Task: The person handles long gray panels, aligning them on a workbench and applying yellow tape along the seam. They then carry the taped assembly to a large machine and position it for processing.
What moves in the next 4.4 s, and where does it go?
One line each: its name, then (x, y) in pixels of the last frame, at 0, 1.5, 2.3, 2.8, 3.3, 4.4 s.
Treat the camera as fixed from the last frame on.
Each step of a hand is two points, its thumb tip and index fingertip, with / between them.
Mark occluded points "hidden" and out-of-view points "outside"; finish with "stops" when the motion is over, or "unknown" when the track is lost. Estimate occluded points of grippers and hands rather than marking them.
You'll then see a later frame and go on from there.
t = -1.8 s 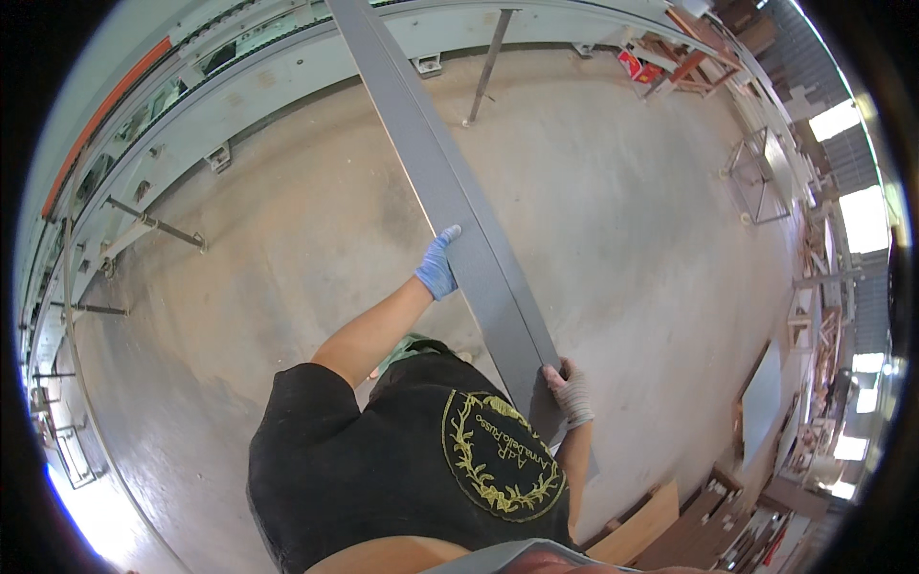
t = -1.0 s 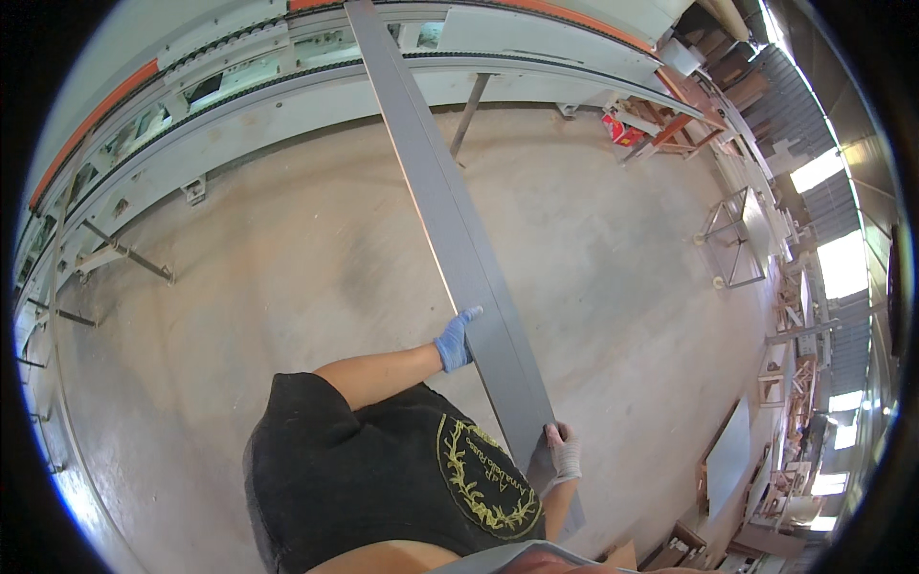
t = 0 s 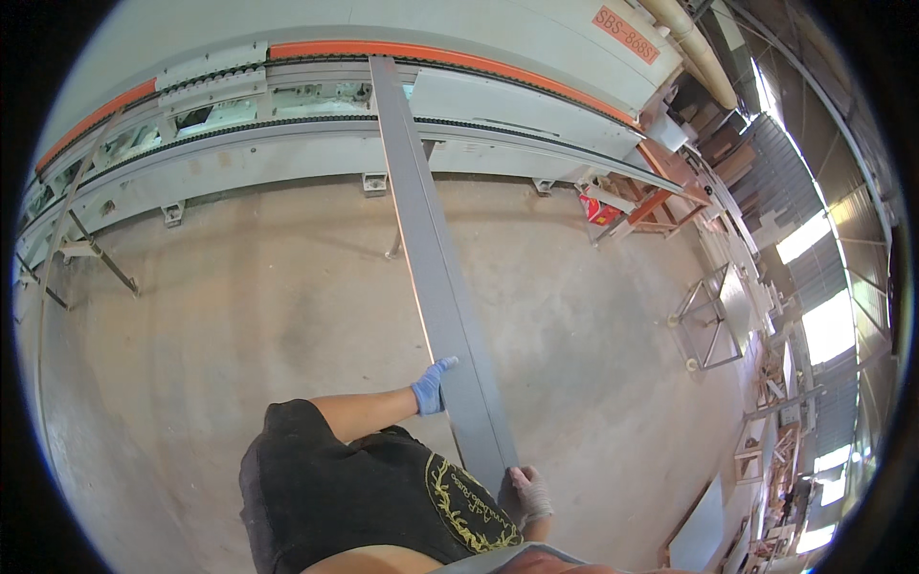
pair of long gray panels: (442, 287) (536, 319) (563, 339) (568, 307) (550, 249) (600, 230)
left hand: (456, 359)/(473, 369) (521, 299)/(527, 308) (528, 265)/(532, 273) (552, 276)/(556, 286) (570, 285)/(570, 296) (612, 271)/(609, 279)
right hand: (510, 471)/(513, 473) (588, 408)/(588, 406) (596, 365)/(597, 368) (605, 358)/(603, 360) (606, 350)/(603, 354) (644, 316)/(636, 314)

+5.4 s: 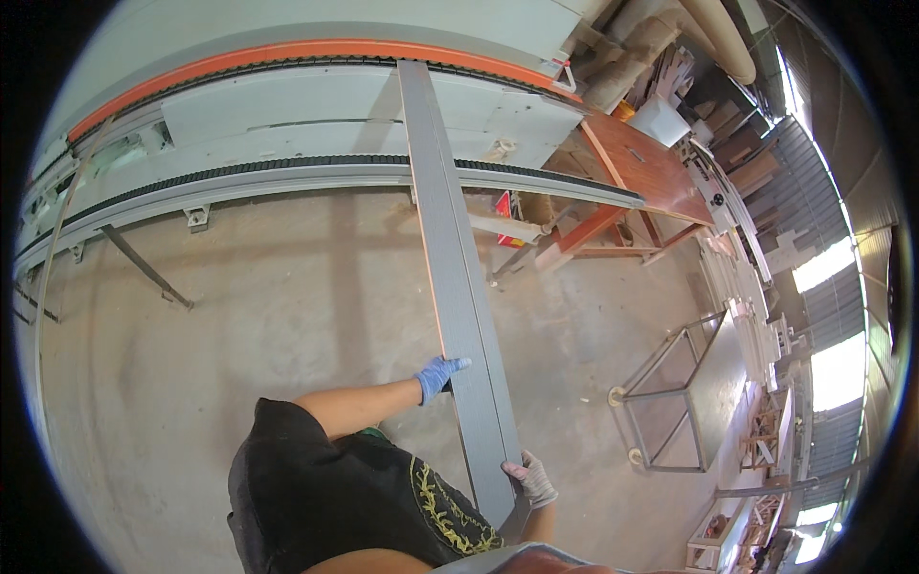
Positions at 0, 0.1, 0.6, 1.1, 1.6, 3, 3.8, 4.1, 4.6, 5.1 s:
pair of long gray panels: (459, 287) (466, 283) (508, 288) (539, 273) (556, 248) (620, 243) (629, 253) (615, 263) (606, 302) (596, 365)
left hand: (469, 362)/(470, 360) (477, 360)/(479, 360) (516, 344)/(512, 343) (552, 337)/(547, 340) (572, 318)/(570, 325) (629, 287)/(630, 294) (649, 303)/(648, 304) (651, 313)/(646, 309) (656, 326)/(644, 316) (647, 334)/(625, 329)
right hand: (506, 466)/(510, 451) (513, 461)/(516, 446) (550, 440)/(548, 426) (580, 405)/(574, 395) (603, 373)/(595, 367) (661, 349)/(652, 342) (678, 359)/(671, 355) (683, 353)/(675, 348) (681, 326)/(666, 315) (656, 315)/(636, 312)

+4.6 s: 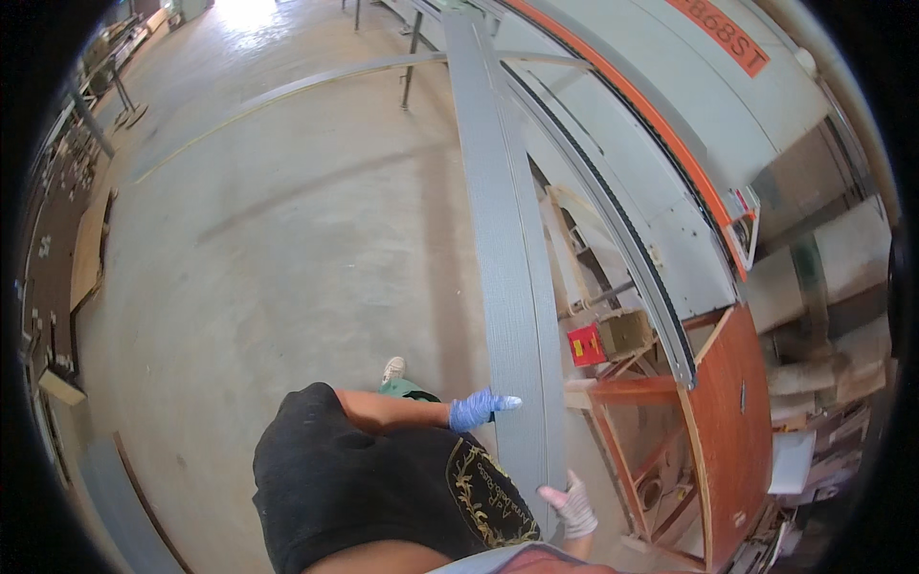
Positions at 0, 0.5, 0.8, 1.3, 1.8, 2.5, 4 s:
pair of long gray panels: (517, 280) (418, 221) (393, 216) (382, 269) (406, 241) (444, 212) (512, 301)
narrow gray panel strip: (302, 86) (302, 86) (302, 86) (302, 86) (302, 86) (481, 191) (572, 319)
left hand: (518, 403)/(530, 392) (491, 345)/(489, 318) (513, 357)/(507, 324) (504, 361)/(500, 331) (423, 323)/(418, 305) (404, 237)/(403, 211) (491, 341)/(489, 325)
right hand: (539, 490)/(551, 467) (534, 386)/(528, 360) (567, 384)/(552, 359) (553, 362)/(532, 345) (540, 380)/(525, 360) (501, 379)/(510, 350) (572, 445)/(569, 418)

